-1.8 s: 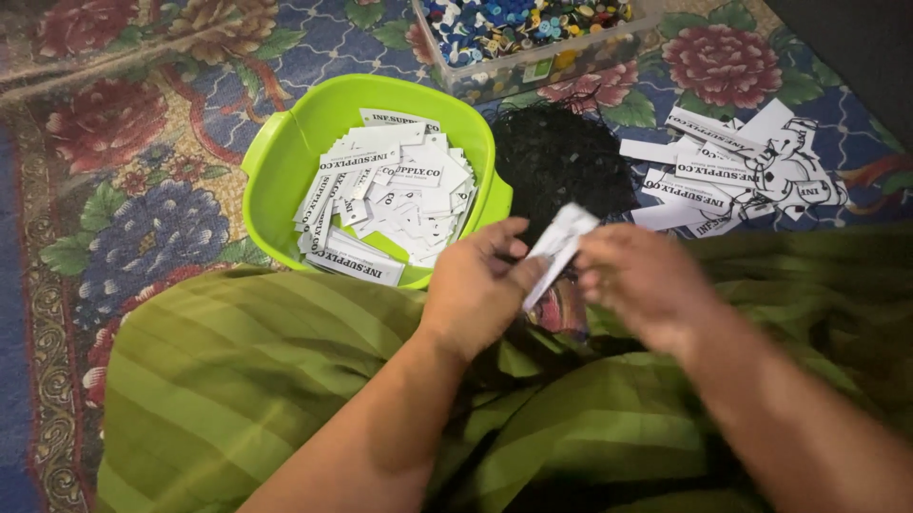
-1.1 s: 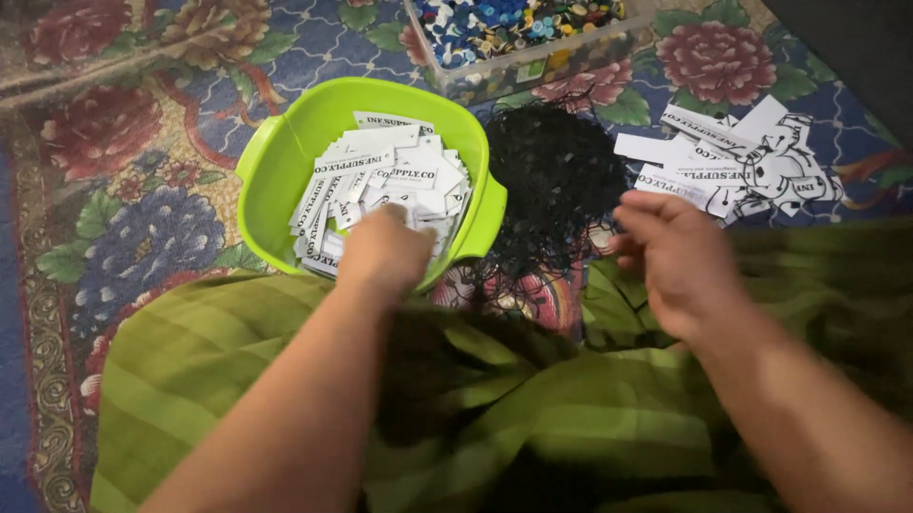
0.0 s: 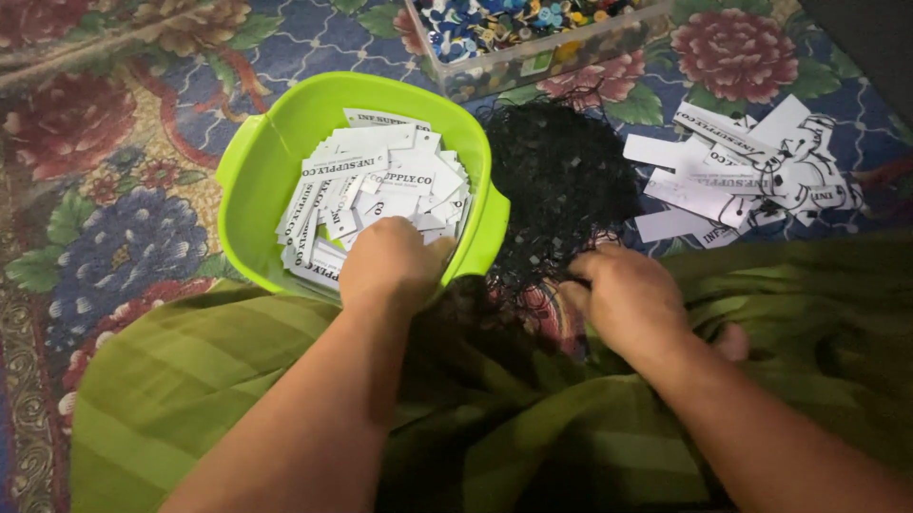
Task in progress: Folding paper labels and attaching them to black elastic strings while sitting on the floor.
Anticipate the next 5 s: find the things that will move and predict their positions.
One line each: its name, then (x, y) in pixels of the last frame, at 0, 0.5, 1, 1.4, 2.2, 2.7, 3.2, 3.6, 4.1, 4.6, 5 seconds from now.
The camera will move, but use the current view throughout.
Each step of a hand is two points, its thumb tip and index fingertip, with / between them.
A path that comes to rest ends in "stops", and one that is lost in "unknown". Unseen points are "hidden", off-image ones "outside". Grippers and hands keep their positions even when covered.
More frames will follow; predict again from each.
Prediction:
black elastic string: (585, 265) (579, 254) (561, 253) (555, 253) (575, 235) (566, 267) (543, 262) (597, 246) (603, 250) (570, 264) (563, 263)
left hand: (436, 245)/(407, 257) (433, 216)/(406, 224) (560, 286)/(550, 263) (561, 270)/(545, 256) (540, 273)/(526, 278) (552, 266)/(537, 270) (518, 232)/(510, 240) (417, 202)/(419, 209) (405, 252)/(381, 195) (394, 196)/(408, 200) (411, 193)/(408, 205)
right hand: (568, 292)/(574, 276) (577, 254)/(576, 261) (577, 245)/(566, 248) (573, 247)/(559, 260) (632, 198)/(622, 192) (582, 253)/(580, 259) (564, 267)/(563, 275) (635, 222)/(624, 228) (643, 215)/(632, 232) (590, 259)/(573, 240) (587, 262)/(571, 244)

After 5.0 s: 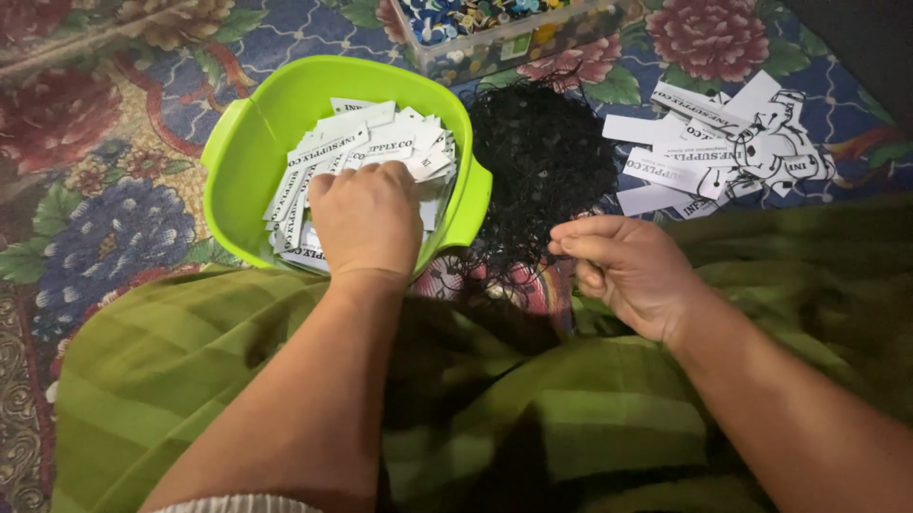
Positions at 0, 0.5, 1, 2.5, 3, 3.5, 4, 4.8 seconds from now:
white printed paper label: hidden (421, 185) (545, 207) (502, 246) (535, 281) (528, 285) (537, 256) (517, 250)
black elastic string: (551, 247) (550, 239) (566, 207) (527, 260) (521, 253) (521, 244) (537, 230) (546, 241)
left hand: (401, 179)/(398, 191) (411, 179)/(398, 173) (520, 273)/(511, 263) (478, 229)/(484, 225) (506, 259)/(545, 241) (510, 250)/(521, 258) (548, 291)/(541, 227) (529, 249)/(539, 243)
right hand: (573, 245)/(558, 228) (562, 233)/(557, 217) (573, 210)/(570, 202) (544, 256)/(540, 264) (541, 260)/(539, 263) (533, 250)/(526, 225) (538, 246)/(536, 244) (556, 242)/(555, 247)

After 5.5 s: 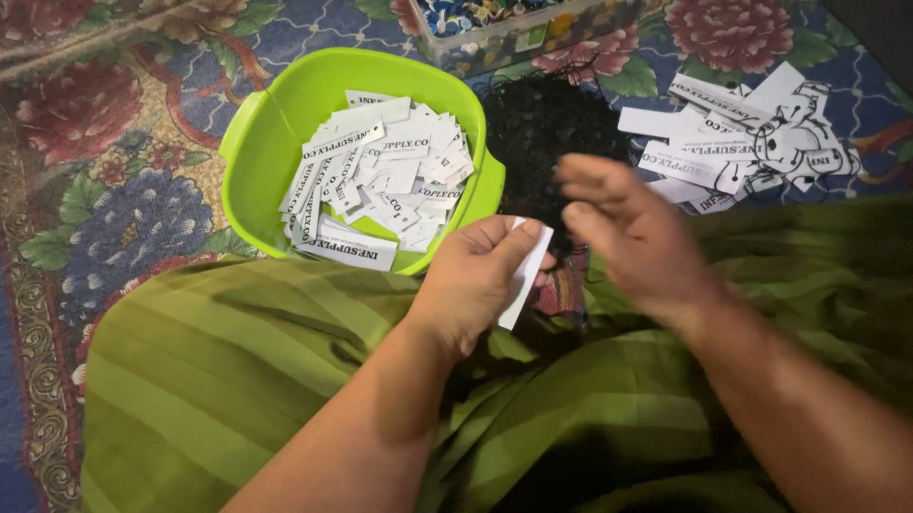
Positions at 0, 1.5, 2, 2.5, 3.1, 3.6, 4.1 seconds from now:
white printed paper label: (525, 274) (532, 277) (531, 280) (548, 273) (522, 270) (529, 276) (539, 272)
black elastic string: (539, 229) (547, 240) (542, 235) (560, 227) (543, 233) (546, 236) (563, 224)
left hand: (529, 225)/(538, 240) (535, 235)/(527, 237) (553, 253)/(541, 234) (555, 244)/(549, 233) (532, 225)/(525, 227) (553, 260)/(540, 238) (545, 236)/(556, 233)
right hand: (565, 206)/(559, 161) (556, 245)/(547, 244) (537, 256)/(528, 252) (569, 235)/(559, 224) (541, 241)/(537, 236) (549, 257)/(538, 250) (565, 240)/(558, 242)

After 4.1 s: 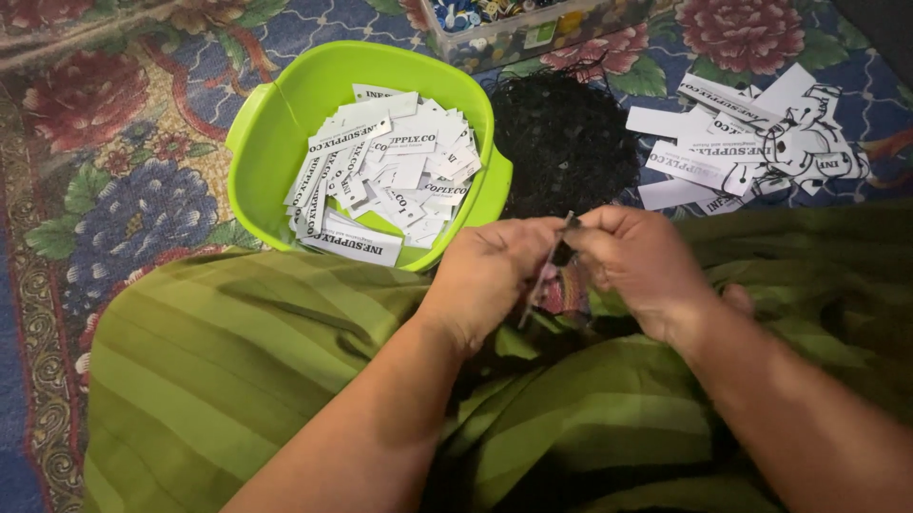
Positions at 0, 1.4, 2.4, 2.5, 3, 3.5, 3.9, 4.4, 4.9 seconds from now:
white printed paper label: (545, 271) (535, 274) (707, 118) stops
white printed paper label: hidden hidden hidden hidden hidden (426, 160) (431, 191) (486, 322) (486, 342)
black elastic string: (571, 224) (556, 229) (722, 146) stops
black elastic string: hidden hidden hidden hidden (580, 239) (569, 215) (552, 224) (527, 249) (541, 247)
left hand: (552, 235)/(564, 233) (564, 234)/(547, 220) (411, 224)/(382, 170) (396, 217)/(377, 182) (387, 164)/(392, 167) (415, 148)/(409, 145) (366, 147)/(370, 130) (516, 224)/(520, 248) (526, 252)/(535, 261)
right hand: (572, 239)/(564, 241) (568, 250)/(546, 231) (659, 195)/(670, 173) (605, 233)/(613, 200) (588, 252)/(583, 240) (582, 215)/(567, 198) (578, 232)/(551, 213) (540, 258)/(519, 261) (564, 244)/(541, 234)

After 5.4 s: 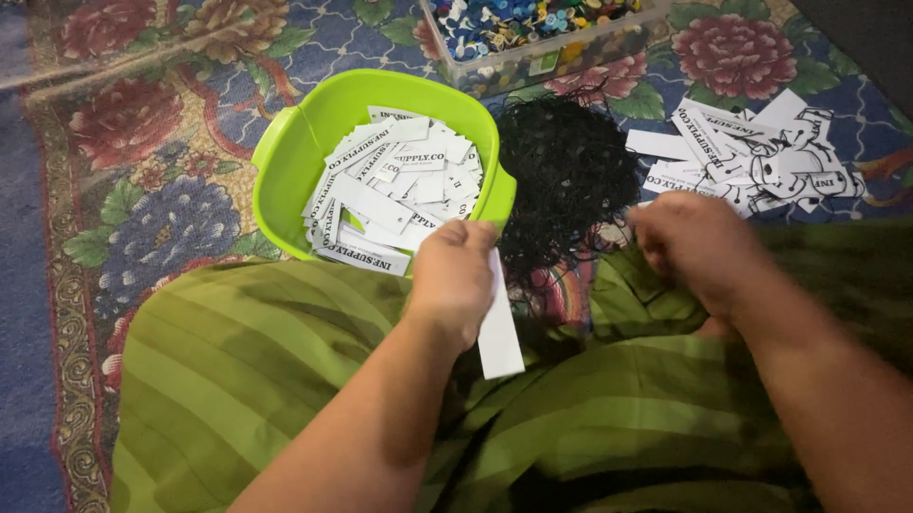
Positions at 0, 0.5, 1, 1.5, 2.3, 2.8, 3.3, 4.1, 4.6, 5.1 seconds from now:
white printed paper label: (499, 321) (505, 353) (512, 330) (522, 321) (552, 306) (560, 305) (545, 311) (549, 307) (524, 289) (527, 294)
black elastic string: (625, 224) (607, 230) (523, 281) (537, 274) (543, 251) (546, 256) (536, 248) (547, 246) (533, 245) (547, 246)
left hand: (484, 230)/(500, 235) (512, 271)/(513, 283) (507, 232)/(507, 237) (542, 244)/(526, 236) (535, 259)/(540, 250) (539, 266)/(552, 249) (531, 268)/(529, 243) (575, 285)/(569, 247) (523, 253)/(527, 252) (561, 248)/(548, 252)
right hand: (638, 213)/(646, 238) (648, 176)/(638, 205) (530, 286)/(526, 289) (533, 280)/(531, 279) (564, 257)/(545, 249) (562, 258)/(550, 259) (556, 260)/(533, 251) (555, 242)/(549, 249) (549, 264)/(548, 264) (552, 279)/(543, 283)

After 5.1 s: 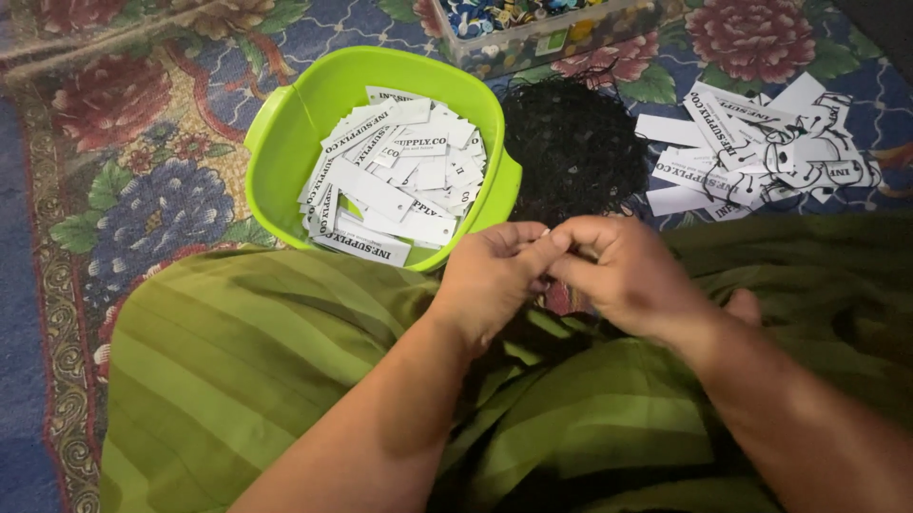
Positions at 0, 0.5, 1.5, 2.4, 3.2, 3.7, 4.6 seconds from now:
white printed paper label: (527, 281) (531, 287) hidden hidden (533, 304) (536, 287) (528, 282)
black elastic string: (549, 232) (549, 242) (553, 237) (548, 264) (552, 264) (554, 239) (550, 234)
left hand: (564, 234)/(550, 238) (528, 231)/(548, 247) (547, 229)/(549, 250) (545, 223)/(562, 238) (547, 224)/(561, 238) (541, 230)/(539, 222) (532, 222)/(541, 224)
right hand: (553, 266)/(544, 270) (559, 255)/(549, 259) (559, 250)/(552, 255) (542, 253)/(538, 257) (547, 257)/(536, 261) (557, 248)/(552, 255) (558, 248)/(550, 247)

